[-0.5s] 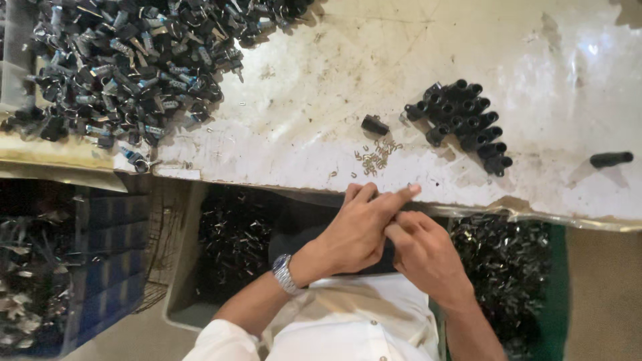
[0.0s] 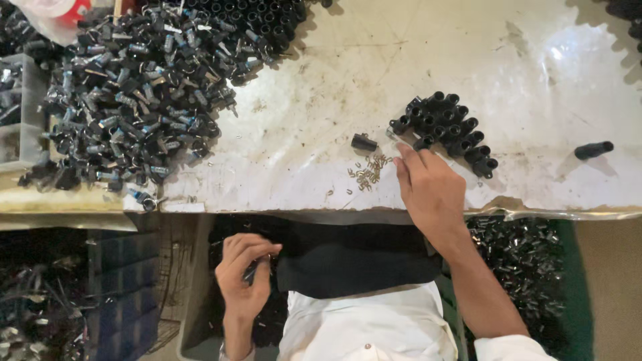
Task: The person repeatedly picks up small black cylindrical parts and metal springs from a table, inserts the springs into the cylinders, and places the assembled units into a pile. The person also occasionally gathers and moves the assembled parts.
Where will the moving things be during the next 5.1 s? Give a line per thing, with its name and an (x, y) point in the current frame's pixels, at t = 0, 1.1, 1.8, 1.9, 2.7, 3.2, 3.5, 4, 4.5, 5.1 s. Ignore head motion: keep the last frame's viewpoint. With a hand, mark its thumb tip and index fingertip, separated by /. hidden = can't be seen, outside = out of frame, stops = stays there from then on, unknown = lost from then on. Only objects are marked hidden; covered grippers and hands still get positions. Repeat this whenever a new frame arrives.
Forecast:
black cylindrical housing: (364, 142) (370, 204) (384, 222) (387, 219) (343, 161) stops
lock barrel with keys: hidden hidden hidden hidden hidden (263, 136) (350, 186) (380, 209) (379, 220) (401, 220)
left hand: (272, 248)/(279, 232) (372, 217)/(366, 196) (381, 240)/(377, 217) (375, 233)/(371, 210) (245, 83)/(246, 67) (274, 142)/(263, 121) (355, 193)/(348, 173) (385, 212)/(378, 195) (388, 214)/(387, 199) (377, 214)/(363, 180)
right hand: (394, 166)/(397, 150) (420, 193)/(420, 181) (392, 235)/(401, 223) (390, 234)/(410, 212) (391, 182)/(393, 159) (417, 176)/(423, 167) (397, 188)/(391, 174) (403, 204)/(410, 200) (400, 211)/(407, 205) (413, 218)/(409, 208)

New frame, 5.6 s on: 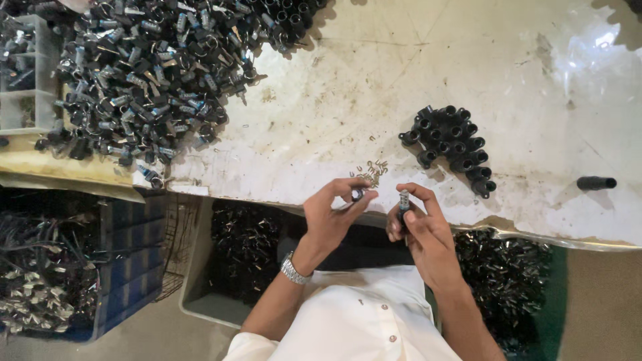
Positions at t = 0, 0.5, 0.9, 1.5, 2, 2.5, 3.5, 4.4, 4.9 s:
black cylindrical housing: (357, 193) (377, 220) hidden hidden hidden hidden hidden hidden hidden
black cylindrical housing: (408, 137) (408, 137) (408, 137) (408, 137) (408, 137) (408, 137) (408, 137) (409, 135) (381, 211)
lock barrel with keys: (404, 207) (389, 223) hidden hidden hidden hidden hidden hidden hidden
lock barrel with keys: hidden hidden hidden hidden (207, 68) (237, 102) (352, 203) (443, 226) (404, 222)
lock barrel with keys: hidden hidden hidden hidden (238, 69) (293, 109) stops
left hand: (373, 194)/(348, 197) (374, 219)/(380, 203) (286, 240)/(273, 207) (240, 81)/(234, 63) (219, 55)/(213, 48) (248, 92)/(250, 80) (347, 198)/(351, 193) (409, 146)/(409, 124) (379, 214)/(378, 204)
right hand: (411, 215)/(404, 194) (395, 231)/(394, 224) (345, 245)/(343, 225) (371, 241)/(372, 235) (400, 204)/(408, 190) (412, 197)/(413, 191) (389, 216)/(396, 212) (447, 223)/(440, 214) (413, 227)/(410, 218)

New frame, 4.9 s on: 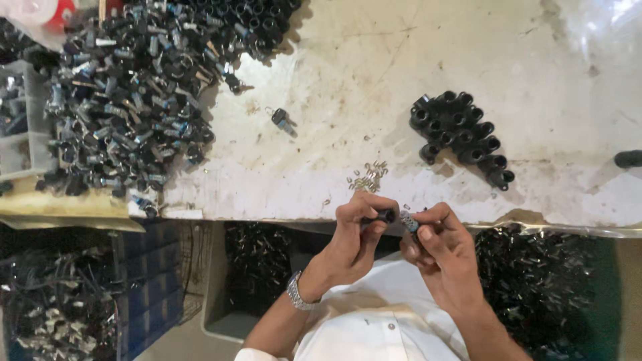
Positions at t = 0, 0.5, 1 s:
black cylindrical housing: (383, 216) (350, 240) hidden
left hand: (380, 220)/(376, 209) (334, 247)/(335, 232) (283, 132)/(290, 113)
right hand: (422, 230)/(418, 220) (364, 259)/(369, 237) (399, 197)/(397, 186)

